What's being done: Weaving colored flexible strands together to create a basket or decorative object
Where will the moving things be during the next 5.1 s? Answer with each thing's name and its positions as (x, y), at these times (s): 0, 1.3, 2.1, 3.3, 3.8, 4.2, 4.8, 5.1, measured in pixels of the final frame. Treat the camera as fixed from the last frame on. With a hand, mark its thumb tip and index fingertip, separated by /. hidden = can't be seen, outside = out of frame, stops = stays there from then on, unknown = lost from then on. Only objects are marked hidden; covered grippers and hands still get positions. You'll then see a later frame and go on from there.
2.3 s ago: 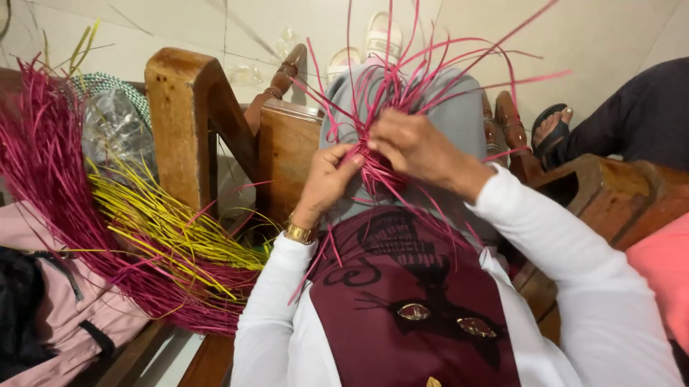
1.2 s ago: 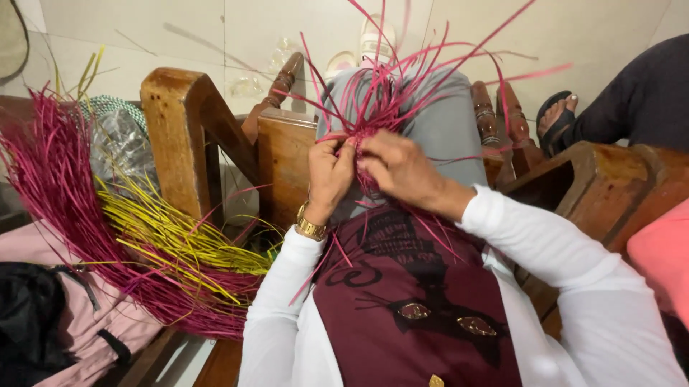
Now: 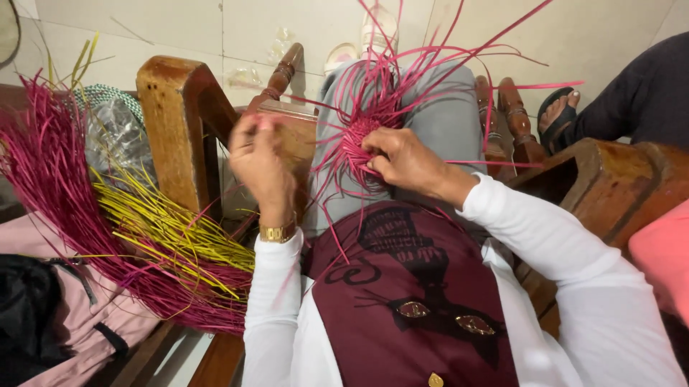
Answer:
partly woven magenta straw basket: (364, 138) (361, 137) (363, 136) (367, 138) (371, 131) (379, 136) (379, 141) (381, 136)
left hand: (271, 123)/(265, 117) (344, 115)/(347, 122) (265, 90)/(264, 93) (349, 143)/(356, 144) (359, 144)/(364, 138) (357, 141)/(362, 143) (364, 142)/(365, 141) (361, 144)/(369, 141)
right hand: (368, 161)/(365, 152) (364, 155)/(366, 155) (372, 172)/(373, 173) (369, 157)/(368, 150) (363, 147)/(367, 149) (393, 123)/(393, 129) (375, 139)/(366, 133) (364, 148)/(355, 135)

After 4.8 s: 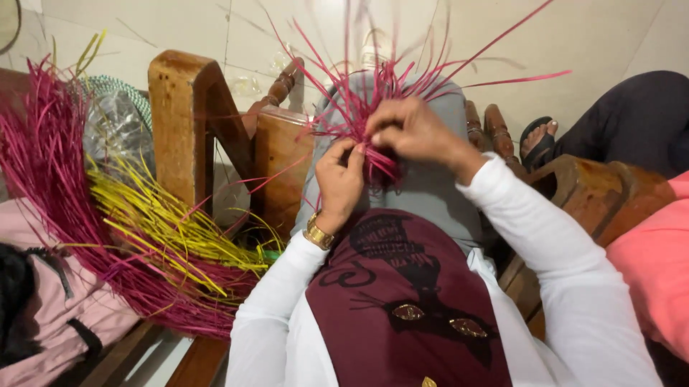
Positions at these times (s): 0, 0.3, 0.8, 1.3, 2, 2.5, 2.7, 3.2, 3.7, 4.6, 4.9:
partly woven magenta straw basket: (375, 145) (377, 140) (376, 138) (369, 142) (368, 141) (365, 131) (363, 141) stops
left hand: (360, 146)/(361, 144) (358, 146)/(366, 143) (356, 147)/(364, 141) (351, 145)/(353, 144) (347, 143)/(344, 132) (344, 145)/(346, 144) (337, 140)/(346, 144) (342, 149)/(348, 155) (344, 148)/(351, 148) (348, 144)/(354, 143) (346, 139)/(341, 140)
right hand: (372, 143)/(364, 135) (361, 150)/(353, 137) (355, 150)/(348, 140) (367, 152)/(366, 156) (351, 145)/(349, 140) (347, 154)/(342, 151) (355, 147)/(346, 134) (337, 141)/(340, 142) (346, 149)/(345, 150) (349, 141)/(345, 135) (355, 148)/(347, 146)

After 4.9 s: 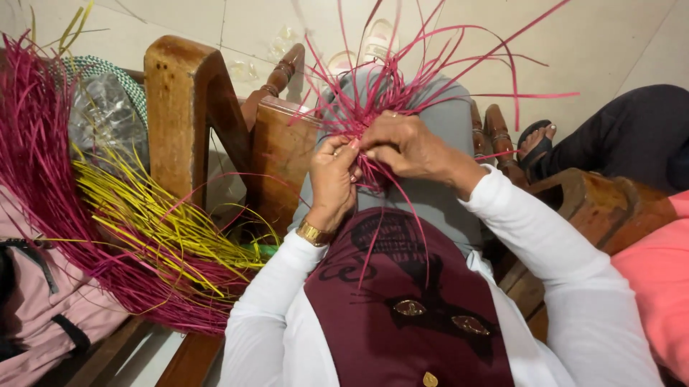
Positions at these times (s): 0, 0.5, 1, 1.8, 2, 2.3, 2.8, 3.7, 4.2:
partly woven magenta straw basket: (372, 142) (378, 142) (372, 145) (372, 144) (371, 143) (371, 144) (373, 142) (379, 129) (369, 142)
right hand: (367, 151)/(359, 149) (364, 141)/(364, 140) (373, 136)/(364, 124) (341, 125)/(341, 123) (351, 136)/(346, 132) (363, 136)/(359, 138) (355, 137)/(355, 133) (340, 176)/(338, 180) (368, 141)/(357, 124)

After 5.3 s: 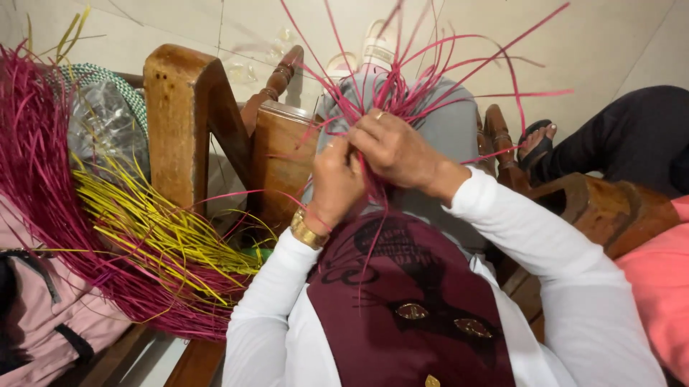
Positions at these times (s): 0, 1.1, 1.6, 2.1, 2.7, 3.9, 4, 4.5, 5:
left hand: (351, 151)/(355, 146) (353, 142)/(357, 136) (362, 145)/(368, 138) (357, 141)/(356, 144) (356, 154)/(363, 145) (354, 143)/(357, 145) (357, 145)/(362, 145) (356, 140)/(363, 142) (365, 136)/(364, 133)
right hand: (352, 140)/(351, 140) (369, 153)/(367, 154) (368, 146)/(359, 134) (345, 178)/(339, 173) (358, 140)/(359, 133) (364, 136)/(358, 131) (364, 136)/(360, 128) (358, 133)/(351, 135) (368, 150)/(369, 163)

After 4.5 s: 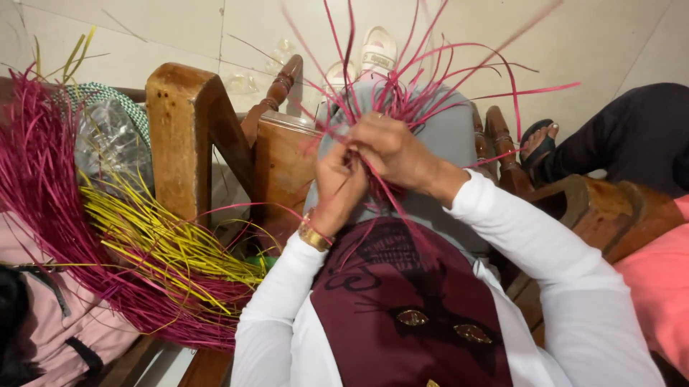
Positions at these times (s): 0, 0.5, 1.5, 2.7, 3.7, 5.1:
left hand: (353, 149)/(360, 150) (362, 145)/(361, 142) (348, 145)/(352, 151) (351, 147)/(355, 144) (351, 145)/(350, 166) (332, 123)/(344, 146)
right hand: (353, 143)/(347, 145) (364, 159)/(366, 171) (374, 151)/(366, 136) (341, 130)/(342, 124) (345, 115)/(342, 117) (360, 182)/(352, 192)

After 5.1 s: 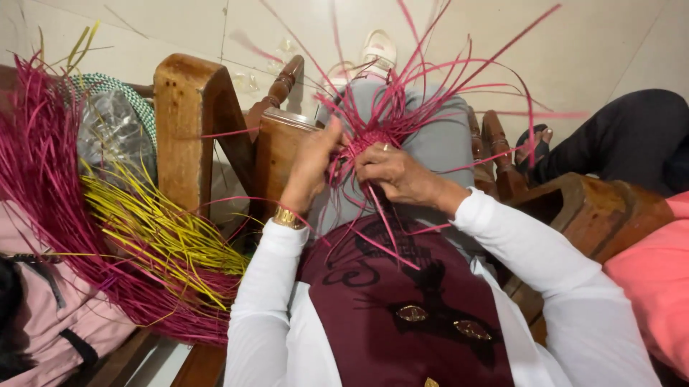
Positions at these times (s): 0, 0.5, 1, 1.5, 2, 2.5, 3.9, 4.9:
left hand: (337, 116)/(347, 140) (342, 141)/(350, 146) (341, 144)/(341, 156) (343, 140)/(350, 147) (336, 135)/(348, 132) (347, 138)/(356, 139) (347, 140)/(346, 152) (350, 150)/(354, 143)
right hand: (364, 174)/(356, 184) (365, 145)/(345, 135) (339, 142)/(340, 138) (351, 126)/(353, 130) (348, 129)/(350, 133) (354, 125)/(355, 131) (346, 145)/(352, 140) (351, 114)/(356, 116)

